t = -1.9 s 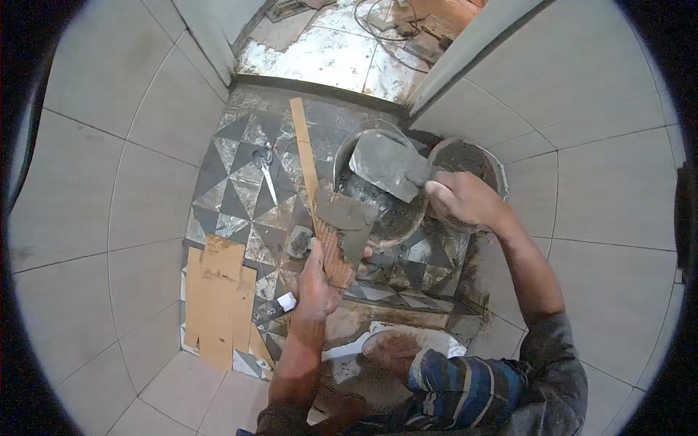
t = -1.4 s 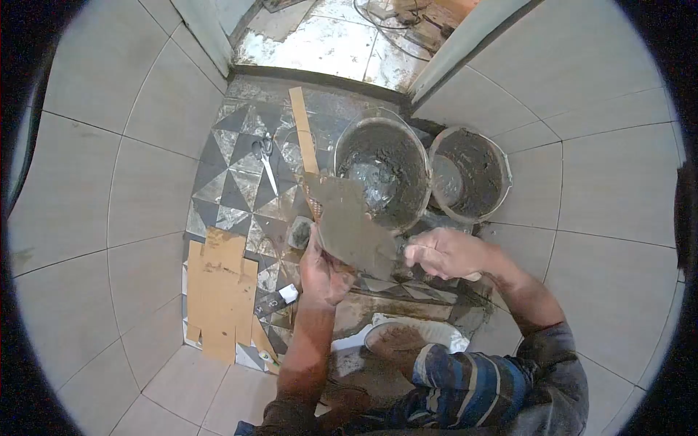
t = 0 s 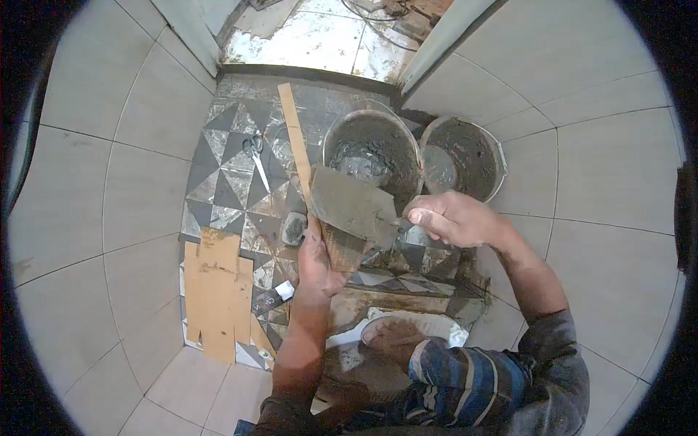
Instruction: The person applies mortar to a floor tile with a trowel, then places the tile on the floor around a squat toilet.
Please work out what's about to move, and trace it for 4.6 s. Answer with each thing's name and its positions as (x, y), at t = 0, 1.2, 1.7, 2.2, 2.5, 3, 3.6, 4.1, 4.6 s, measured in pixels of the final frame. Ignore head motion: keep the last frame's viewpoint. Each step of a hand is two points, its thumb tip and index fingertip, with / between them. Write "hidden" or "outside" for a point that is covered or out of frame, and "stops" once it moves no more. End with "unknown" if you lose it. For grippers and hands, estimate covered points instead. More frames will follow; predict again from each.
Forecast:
small cut floor tile: (339, 231) (311, 203) (301, 203) (336, 227) (324, 210) (330, 220) (315, 215) (297, 202) (289, 207)
wooden-handled trowel: (362, 208) (366, 242) (387, 226) (358, 201) (411, 175) (358, 190) (352, 196) (372, 217) (359, 252)
left hand: (309, 213)/(339, 197) (279, 200)/(311, 179) (267, 204)/(300, 185) (302, 208)/(329, 198) (284, 205)/(325, 194) (306, 203)/(322, 197) (300, 206)/(307, 201) (271, 206)/(278, 199) (262, 201)/(279, 202)
right hand: (415, 211)/(422, 225) (416, 245)/(435, 258) (431, 235)/(441, 233) (403, 206)/(409, 206) (445, 188)/(452, 191) (401, 201)/(416, 206) (387, 216)/(407, 215) (407, 239)/(418, 240) (400, 265)/(414, 260)

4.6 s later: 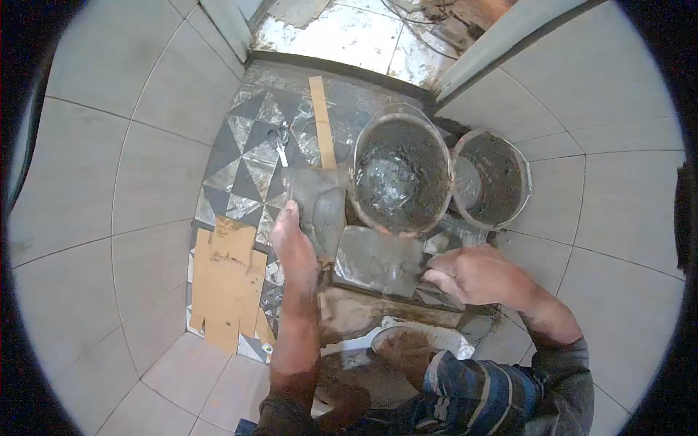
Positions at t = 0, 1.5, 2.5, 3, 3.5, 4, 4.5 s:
small cut floor tile: (318, 209) (342, 231) (417, 221) (468, 310) (490, 309) (367, 210) (269, 233)
wooden-handled trowel: (385, 263) (416, 173) (422, 200) (422, 200) (422, 200) (418, 193) (395, 179)
left hand: (290, 201)/(308, 203) (312, 226)/(325, 218) (419, 247)/(413, 192) (459, 326)/(475, 294) (488, 320)/(498, 288) (380, 200)/(383, 199) (257, 233)/(267, 235)
right hand: (428, 283)/(441, 278) (440, 194)/(450, 195) (473, 151)/(469, 143) (496, 328)/(490, 333) (472, 356)/(470, 361) (437, 210)/(437, 203) (429, 202)/(433, 191)

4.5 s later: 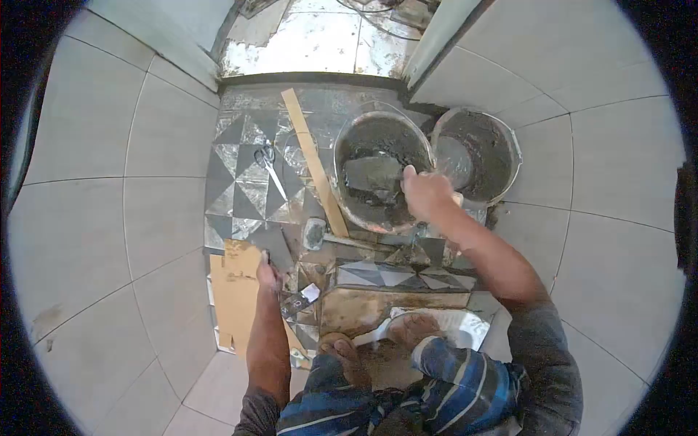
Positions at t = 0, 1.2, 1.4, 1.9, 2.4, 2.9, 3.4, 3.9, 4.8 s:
wooden-handled trowel: (378, 175) (405, 200) (409, 213) (384, 232) (397, 217) (416, 247) (443, 231) (415, 251) (540, 348)
bucket of wet mortar: (384, 171) (406, 200) (408, 206) (402, 212) (379, 201) (382, 188) (389, 196) (404, 209) (368, 206)
left hand: (264, 249)/(273, 249) (363, 207)/(358, 179) (366, 209)/(362, 181) (368, 223)/(361, 196) (346, 222)/(333, 195) (343, 189)/(330, 174) (356, 196)/(343, 175) (379, 207)/(367, 184) (328, 194)/(323, 183)
right hand: (413, 193)/(415, 182) (419, 208)/(419, 206) (421, 238)/(426, 240) (379, 263)/(381, 261) (410, 270)/(404, 263) (440, 287)/(441, 265) (462, 282)/(465, 263) (438, 294)/(437, 285) (499, 381)/(509, 377)

